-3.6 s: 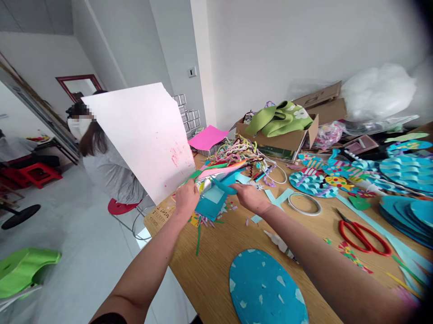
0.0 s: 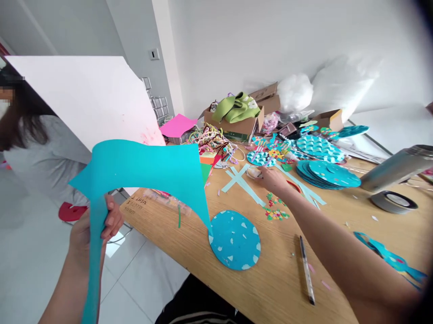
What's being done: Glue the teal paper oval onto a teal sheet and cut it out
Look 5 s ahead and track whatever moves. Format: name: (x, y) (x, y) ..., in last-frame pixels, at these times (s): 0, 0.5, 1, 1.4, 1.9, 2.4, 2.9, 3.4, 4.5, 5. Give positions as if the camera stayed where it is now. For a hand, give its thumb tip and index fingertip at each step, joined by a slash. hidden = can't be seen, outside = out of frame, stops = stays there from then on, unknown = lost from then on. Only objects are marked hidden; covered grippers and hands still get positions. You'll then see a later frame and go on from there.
teal paper-covered oval: (234, 239) (234, 239) (234, 239) (233, 239) (235, 243) (355, 203) (345, 203) (303, 206) (248, 207) (235, 230)
teal sheet with curved cutout: hidden hidden (112, 156) (115, 188) (163, 222) (195, 232) (226, 242) (230, 241) (248, 236) (248, 236)
right hand: (256, 177)/(258, 170) (259, 216)/(259, 219) (264, 223)/(264, 225) (257, 229)/(257, 231) (264, 239)/(264, 241) (406, 246)/(414, 246) (385, 240)/(395, 245) (344, 233)/(351, 238) (290, 237)/(289, 231) (268, 258)/(261, 245)

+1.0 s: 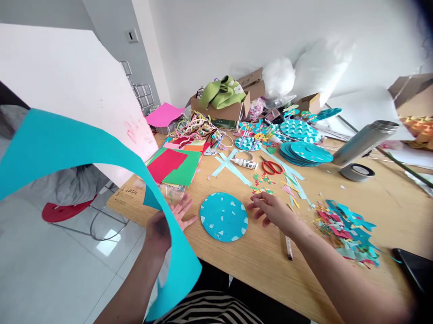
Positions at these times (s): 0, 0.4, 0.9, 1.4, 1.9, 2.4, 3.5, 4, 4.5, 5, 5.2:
teal paper-covered oval: (224, 217) (224, 217) (225, 220) (326, 171) (318, 172) (283, 180) (235, 184) (224, 206) (214, 218) (213, 226) (214, 226)
teal sheet with curved cutout: (95, 146) (101, 178) (156, 209) (188, 215) (218, 221) (222, 220) (237, 213) stops
left hand: (169, 201)/(184, 215) (170, 210)/(173, 208) (168, 201)/(175, 210) unknown
right hand: (250, 199)/(251, 201) (244, 204)/(245, 206) (249, 211)/(250, 214) (361, 199)/(368, 200) (346, 197)/(355, 202) (315, 196)/(321, 200) (269, 200)/(269, 197) (252, 223)/(246, 214) (240, 229)/(242, 218) (235, 234)/(240, 228) (234, 236)/(239, 229)

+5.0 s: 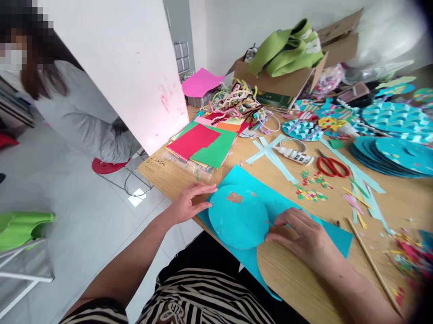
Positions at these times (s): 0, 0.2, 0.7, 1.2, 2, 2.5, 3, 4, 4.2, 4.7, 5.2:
teal paper-covered oval: (239, 216) (237, 216) (231, 212) (231, 212) (232, 212) (232, 213) (232, 214) (231, 212) (231, 213) (231, 214) (228, 207)
left hand: (212, 205)/(218, 187) (211, 206)/(217, 190) (208, 202)/(214, 187) (207, 203)/(214, 186) (208, 203)/(215, 186) (208, 205)/(214, 187) (207, 205)/(214, 188) (207, 203)/(215, 189) (208, 204)/(215, 189) (207, 204)/(216, 188) (247, 223)/(248, 208)
right hand: (268, 234)/(276, 229) (265, 235)/(273, 230) (260, 230)/(271, 228) (259, 230)/(269, 227) (259, 230)/(270, 227) (260, 231)/(269, 227) (260, 231)/(268, 227) (258, 230)/(269, 227) (258, 230)/(269, 227) (260, 233)/(252, 215) (257, 222)/(255, 222)

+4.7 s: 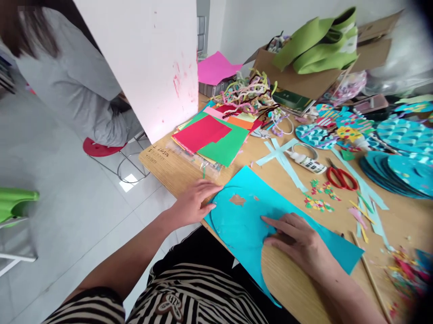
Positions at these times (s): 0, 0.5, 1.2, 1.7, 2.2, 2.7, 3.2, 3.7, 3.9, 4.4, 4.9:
teal paper-covered oval: (239, 217) (237, 210) (229, 207) (225, 206) (223, 207) (235, 207) (249, 245) (247, 230) (245, 227) (264, 228) hidden
teal sheet with curved cutout: (272, 210) (272, 210) (272, 210) (272, 210) (272, 210) (272, 210) (279, 226) (275, 224) (273, 222) (279, 218) (324, 156)
left hand: (215, 204)/(227, 189) (258, 229)/(258, 213) (256, 230)/(268, 218) (267, 235)/(273, 215) (259, 233)/(268, 216) (270, 235)/(268, 204) (249, 206)/(263, 210) (233, 285)/(252, 242) (232, 258)/(252, 244) (242, 234)/(261, 229) (306, 141)/(292, 134)
right hand: (267, 239)/(261, 220) (269, 230)/(263, 228) (228, 232)/(209, 206) (239, 217)/(226, 184) (240, 224)/(225, 192) (278, 208)/(263, 172) (277, 300)/(273, 250) (266, 282)/(259, 243) (269, 279)/(259, 242) outside/(405, 267) outside/(430, 237)

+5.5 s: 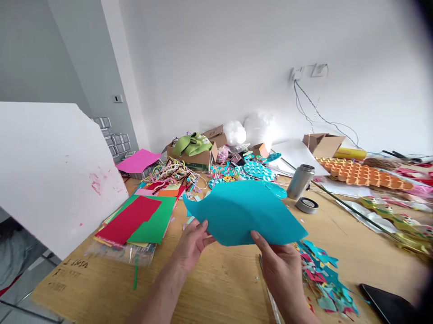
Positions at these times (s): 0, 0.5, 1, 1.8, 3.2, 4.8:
teal paper-covered oval: hidden (217, 228) (231, 218) (231, 226) (173, 200) (233, 277)
teal sheet with curved cutout: (245, 212) (197, 260) (209, 243) (215, 231) (184, 181) (241, 226)
red-handled scissors: hidden hidden hidden hidden (240, 206) (275, 206)
right hand: (253, 235)/(251, 225) (246, 266)/(228, 250) (244, 260)/(233, 243) (283, 230)/(268, 217) (243, 205)/(245, 213) (262, 190)/(252, 197)

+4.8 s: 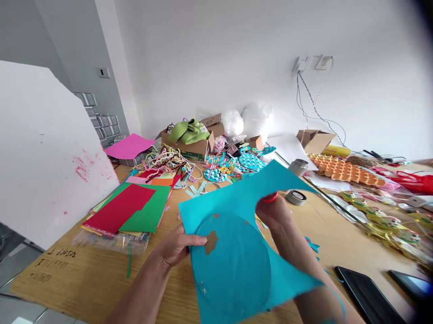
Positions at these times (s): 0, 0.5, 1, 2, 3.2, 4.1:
teal paper-covered oval: (231, 266) (205, 201) (202, 200) (214, 210) stops
teal sheet with curved cutout: (237, 216) (188, 181) (189, 180) (201, 186) stops
red-handled scissors: (269, 197) (248, 217) (287, 242) (253, 240) stops
left hand: (206, 237)/(214, 216) (190, 207)/(181, 190) (192, 206)/(179, 191) (202, 212)/(189, 193) stops
right hand: (262, 183)/(251, 189) (249, 211)/(241, 218) (276, 237)/(271, 231) (245, 231)/(244, 240) stops

